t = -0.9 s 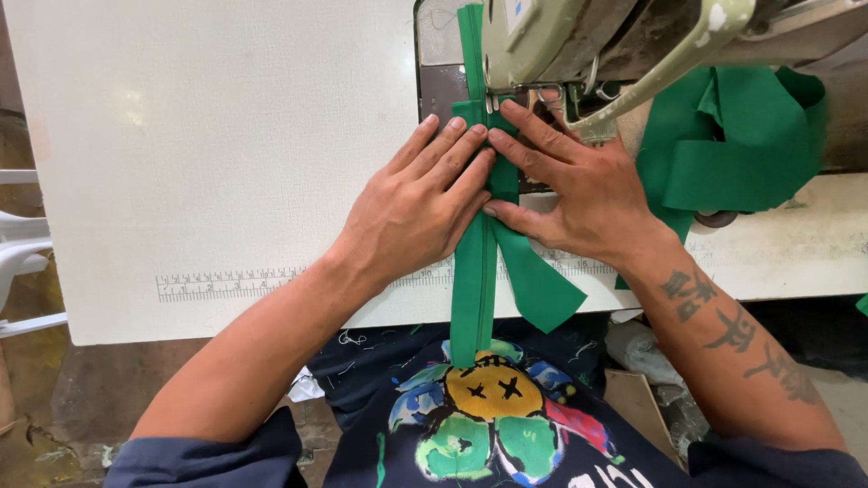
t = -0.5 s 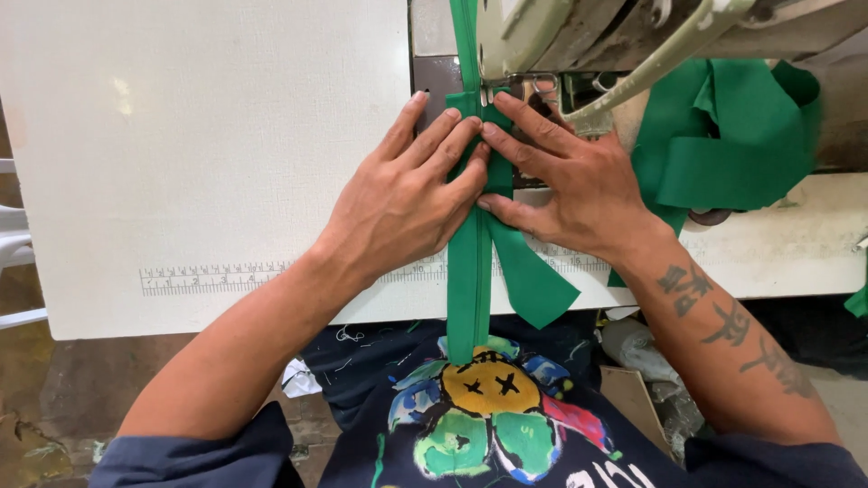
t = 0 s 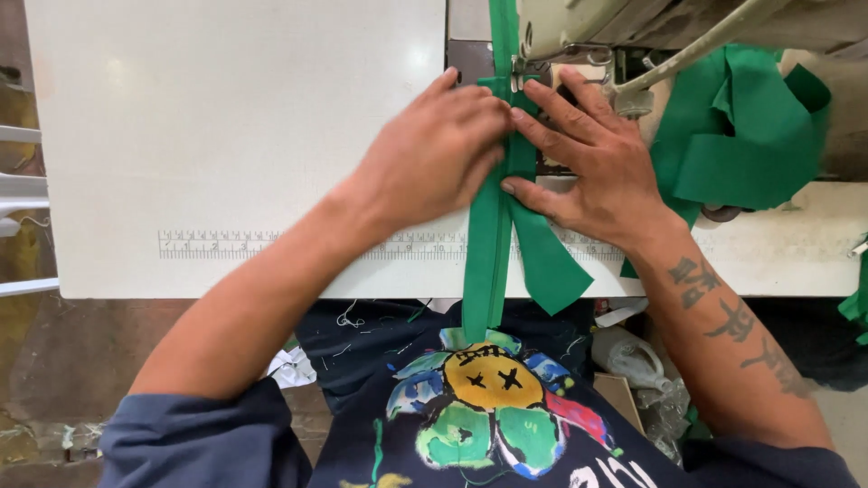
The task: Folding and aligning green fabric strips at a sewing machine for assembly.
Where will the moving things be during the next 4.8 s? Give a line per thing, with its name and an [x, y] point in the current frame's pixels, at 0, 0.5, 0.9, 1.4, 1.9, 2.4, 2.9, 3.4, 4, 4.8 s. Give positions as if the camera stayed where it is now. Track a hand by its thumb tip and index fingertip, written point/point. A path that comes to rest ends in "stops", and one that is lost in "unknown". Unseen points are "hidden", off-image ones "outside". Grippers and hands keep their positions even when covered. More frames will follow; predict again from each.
green zipper with attached fabric strip: [488, 203] [486, 199] [484, 199] [492, 210] [494, 213] [504, 218] [500, 217] [498, 211] [496, 211] [492, 180]
green fabric strip: [523, 203] [522, 203] [537, 208] [537, 208] [537, 208] [537, 210] [524, 207] [521, 204] [521, 205] [522, 182]
left hand: [496, 138]/[507, 118] [476, 39]/[495, 25] [508, 140]/[495, 116] [516, 204]/[502, 157] [520, 205]/[509, 151] [515, 259]/[513, 190] [521, 234]/[522, 186] [527, 241]/[524, 194] [520, 249]/[522, 199] [507, 223]/[503, 161]
right hand: [508, 181]/[511, 113] [507, 181]/[511, 115] [608, 199]/[633, 153] unknown

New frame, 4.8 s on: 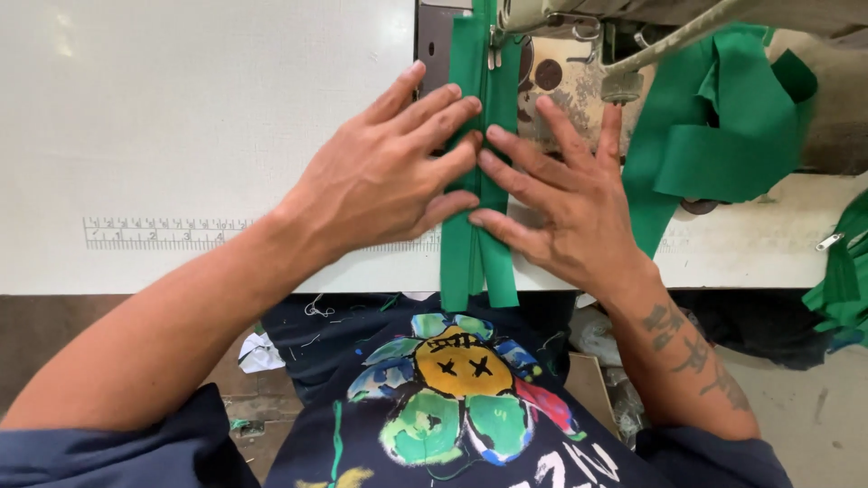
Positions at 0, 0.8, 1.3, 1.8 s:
green zipper with attached fabric strip: [462, 160] [466, 109] stops
green fabric strip: [496, 163] [498, 110] stops
left hand: [478, 207]/[475, 139] [488, 176]/[487, 125] [476, 228]/[486, 175] [475, 211]/[494, 168]
right hand: [471, 216]/[480, 153] [458, 224]/[469, 135] [481, 256]/[500, 213] [497, 239]/[506, 248]

